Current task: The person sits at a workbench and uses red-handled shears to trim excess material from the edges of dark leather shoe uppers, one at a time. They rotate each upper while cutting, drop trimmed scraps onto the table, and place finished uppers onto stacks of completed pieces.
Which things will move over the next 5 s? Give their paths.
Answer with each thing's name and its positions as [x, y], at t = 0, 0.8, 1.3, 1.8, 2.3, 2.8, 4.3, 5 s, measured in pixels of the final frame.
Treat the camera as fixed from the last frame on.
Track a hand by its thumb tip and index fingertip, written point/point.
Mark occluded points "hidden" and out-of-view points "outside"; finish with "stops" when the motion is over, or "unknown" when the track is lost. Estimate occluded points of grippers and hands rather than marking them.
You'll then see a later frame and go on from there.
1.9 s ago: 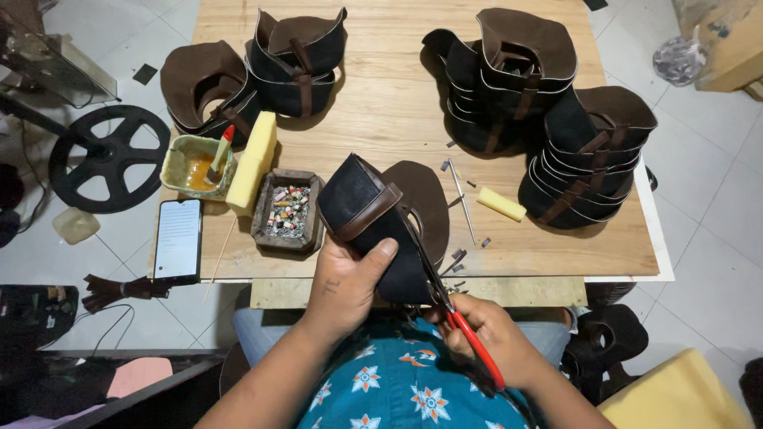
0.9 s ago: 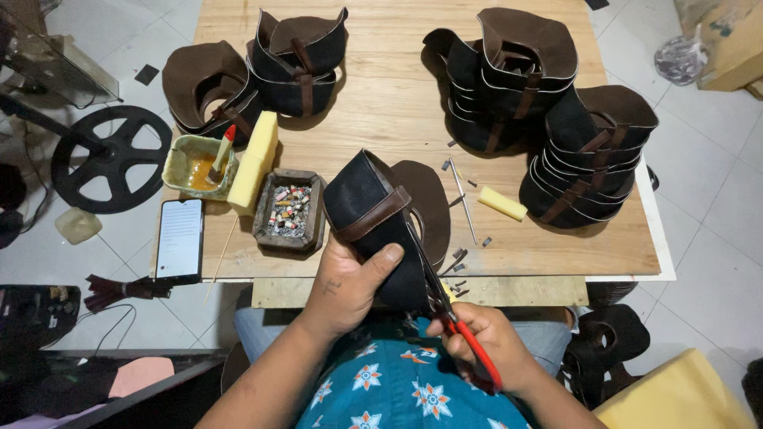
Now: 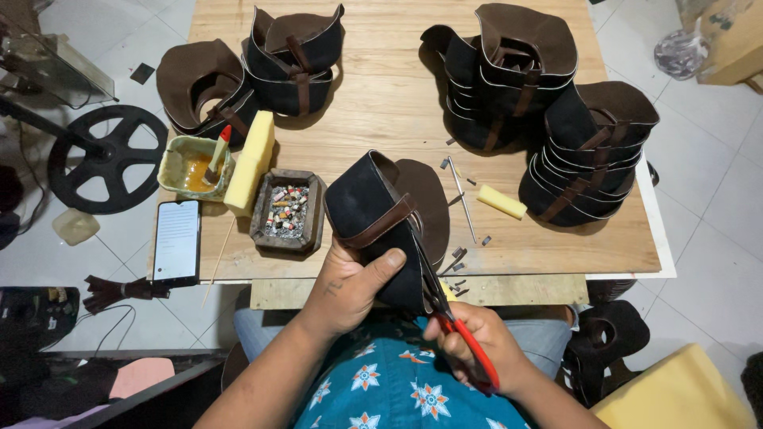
red-handled shears: [446, 310] [544, 246] [475, 262] [454, 312] [442, 302] [442, 305] [448, 309] [454, 294]
black leather shoe upper with brown strap: [379, 226] [371, 211] [389, 217] [360, 220] [372, 224] [380, 235] stops
left hand: [400, 256]/[399, 211] [405, 263]/[377, 201] [417, 264]/[400, 228] [372, 225]/[365, 199] [390, 242]/[390, 222] [400, 254]/[389, 217] [409, 255]/[387, 204] [401, 256]/[377, 202]
right hand: [450, 338]/[432, 338] [472, 280]/[475, 247] [429, 277]/[442, 258] [446, 347]/[434, 321] [431, 338]/[445, 325] [431, 339]/[438, 324] [447, 330]/[429, 308] [444, 324]/[439, 313]

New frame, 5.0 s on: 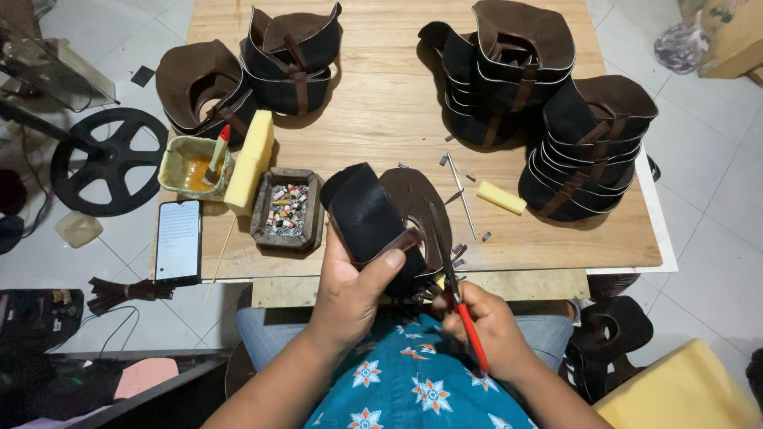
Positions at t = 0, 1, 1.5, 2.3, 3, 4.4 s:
red-handled shears: [453, 290] [458, 285] [479, 278] [508, 263] [482, 288] [455, 289]
black leather shoe upper with brown strap: [373, 229] [367, 228] [378, 229] [409, 229] [374, 240] [364, 237]
left hand: [397, 250]/[374, 198] [381, 244]/[367, 196] [422, 265]/[416, 238] [431, 284]/[435, 255] [393, 249]/[398, 228] [380, 250]/[390, 220]
right hand: [444, 320]/[438, 308] [439, 326]/[453, 288] [438, 297]/[450, 268] [451, 292]/[469, 262] [454, 317]/[456, 272] [435, 326]/[460, 279]

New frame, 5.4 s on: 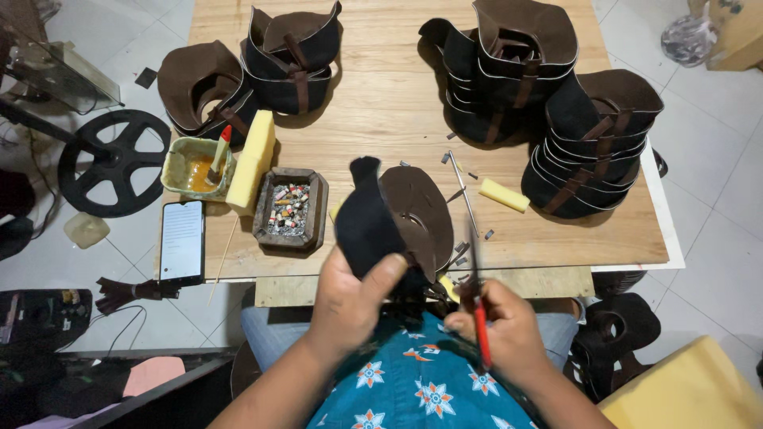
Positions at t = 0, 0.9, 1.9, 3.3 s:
red-handled shears: [476, 293] [559, 5] [477, 247] [443, 306]
black leather shoe upper with brown strap: [373, 229] outside [534, 18] [534, 18]
black leather shoe upper with brown lining: [418, 214] [405, 224] [378, 219] [366, 238]
left hand: [401, 262]/[403, 231] [382, 282]/[370, 262] [416, 278]/[416, 247] [396, 265]/[392, 222]
right hand: [445, 321]/[456, 298] [563, 34]/[575, 10] [445, 290]/[449, 252] [449, 339]/[433, 334]

